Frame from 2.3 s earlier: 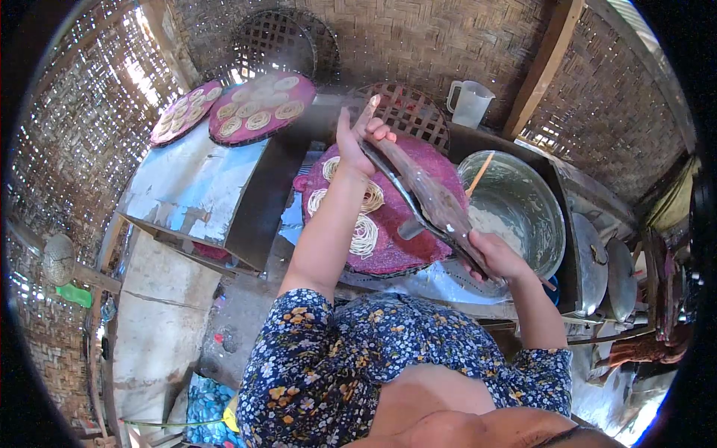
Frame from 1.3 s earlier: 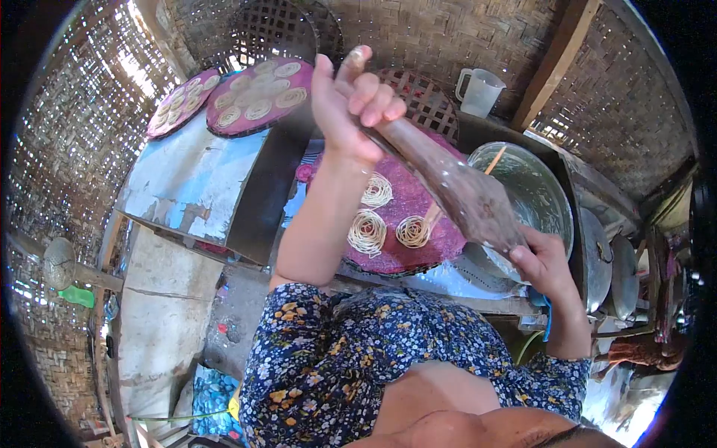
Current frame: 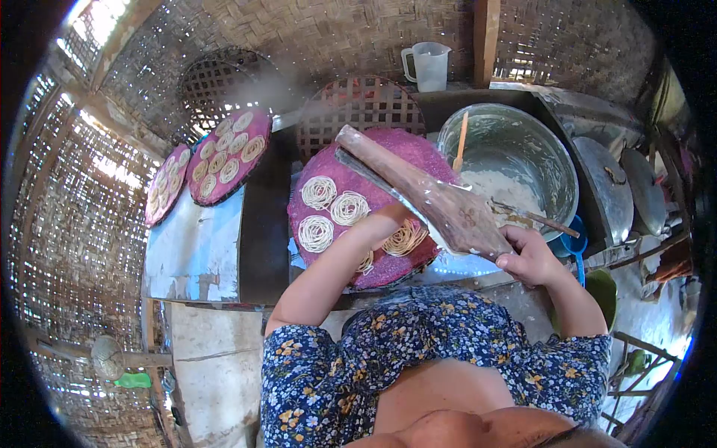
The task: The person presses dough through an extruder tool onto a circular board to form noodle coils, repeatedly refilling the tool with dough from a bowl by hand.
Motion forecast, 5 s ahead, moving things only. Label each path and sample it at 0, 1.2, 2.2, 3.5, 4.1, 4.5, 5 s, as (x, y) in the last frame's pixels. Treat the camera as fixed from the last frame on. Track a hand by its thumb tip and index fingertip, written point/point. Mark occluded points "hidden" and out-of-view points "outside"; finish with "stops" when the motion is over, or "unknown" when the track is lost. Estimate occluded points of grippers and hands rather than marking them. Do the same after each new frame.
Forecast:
metal extruder barrel with flat handles: (421, 217) (412, 164) (354, 209) (213, 290) (215, 285) (230, 266) (361, 196)
wooden extruder plunger with handles: (454, 213) (428, 154) (560, 174) (310, 216) (325, 218) (349, 224) (468, 215)
narrow dough spatula with brown handle: (532, 217) (532, 217) (532, 217) (532, 217) (532, 217) (532, 217) (543, 203)
small noodle dough coil: (404, 237) (404, 237) (404, 237) (408, 251) (477, 220) (516, 200) hidden
left hand: (418, 202)/(428, 200) (428, 160)/(412, 148) (321, 173)/(371, 173) (212, 281)/(206, 233) (219, 288)/(214, 233) (238, 269)/(238, 219) (417, 225)/(389, 163)
right hand: (495, 263)/(494, 248) (462, 213)/(462, 210) (647, 164)/(659, 144) (432, 243)/(427, 227) (422, 230)/(421, 224) (511, 205)/(506, 194) (555, 215)/(555, 208)

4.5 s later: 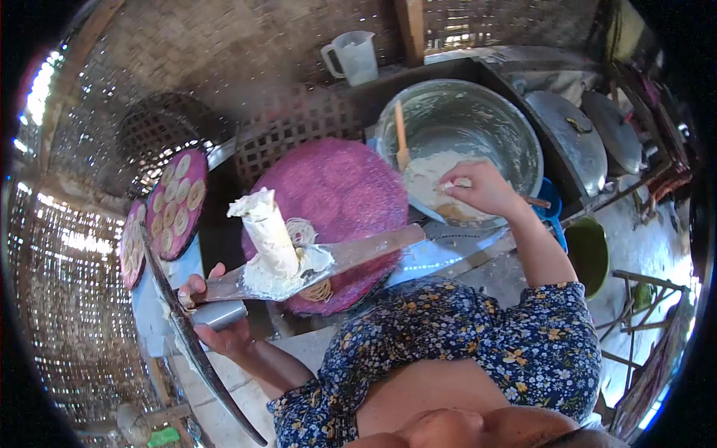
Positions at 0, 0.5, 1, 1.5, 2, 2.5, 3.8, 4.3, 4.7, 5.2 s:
metal extruder barrel with flat handles: (190, 330) (268, 251) (290, 252) (352, 199) (440, 186) (405, 164) (424, 161) (381, 155) (391, 150) (427, 166)
wooden extruder plunger with handles: (282, 263) (390, 231) (404, 230) (405, 232) (420, 224) (413, 226) (412, 223) (412, 221) (418, 212) (414, 219)
narrow dough spatula with brown handle: (527, 199) (496, 174) (475, 185) (525, 171) (572, 166) (616, 220) (520, 201) (503, 149) (502, 190) (520, 201)
left hand: (197, 333)/(185, 286) (329, 264)/(295, 202) (342, 250)/(318, 203) (367, 206)/(363, 187) (435, 193)/(438, 176) (408, 175)/(409, 158) (425, 176)/(420, 158) (405, 167)/(409, 140) (398, 158)/(398, 142) (426, 180)/(426, 165)
right hand: (452, 193)/(445, 181) (508, 185)/(506, 178) (464, 200)/(463, 193) (523, 180)/(518, 179) (558, 161)/(540, 138) (569, 176)/(569, 158) (505, 162)/(513, 156) (513, 151)/(522, 136) (511, 180)/(514, 166) (501, 169)/(523, 161)

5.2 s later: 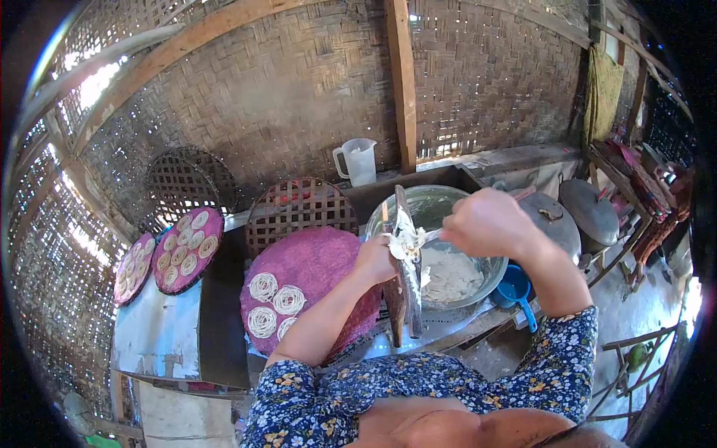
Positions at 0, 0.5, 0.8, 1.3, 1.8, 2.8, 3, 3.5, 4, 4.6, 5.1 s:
metal extruder barrel with flat handles: (407, 249) (384, 230) (383, 222) (404, 222) (402, 226) (340, 215) (330, 221) (321, 206) (401, 282) (345, 289) (205, 270)
wooden extruder plunger with handles: (394, 289) (399, 280) (401, 271) (407, 271) (413, 284) (393, 285) (384, 289) (404, 244) (424, 226) (384, 228) (314, 281)
narrow dough spatula with brown handle: (439, 233) (454, 205) (437, 246) (438, 251) (445, 243) (433, 251) (434, 264) (446, 281) (446, 281) (457, 262) (468, 295)
left hand: (405, 258)/(406, 248) (390, 236)/(393, 224) (388, 227)/(389, 216) (401, 231)/(402, 223) (408, 231)/(410, 224) (342, 233)/(353, 220) (335, 240)/(347, 227) (355, 222)/(354, 196) (392, 260)/(408, 246) (372, 269)/(357, 249) (232, 286)/(222, 264)
right hand: (450, 236)/(468, 232) (486, 221)/(489, 211) (459, 260)/(461, 254) (454, 259)/(457, 249) (458, 253)/(463, 247) (433, 259)/(435, 251) (438, 272)/(440, 263) (458, 300)/(458, 295) (448, 292)/(448, 292) (463, 280)/(463, 275) (412, 273)/(368, 279)

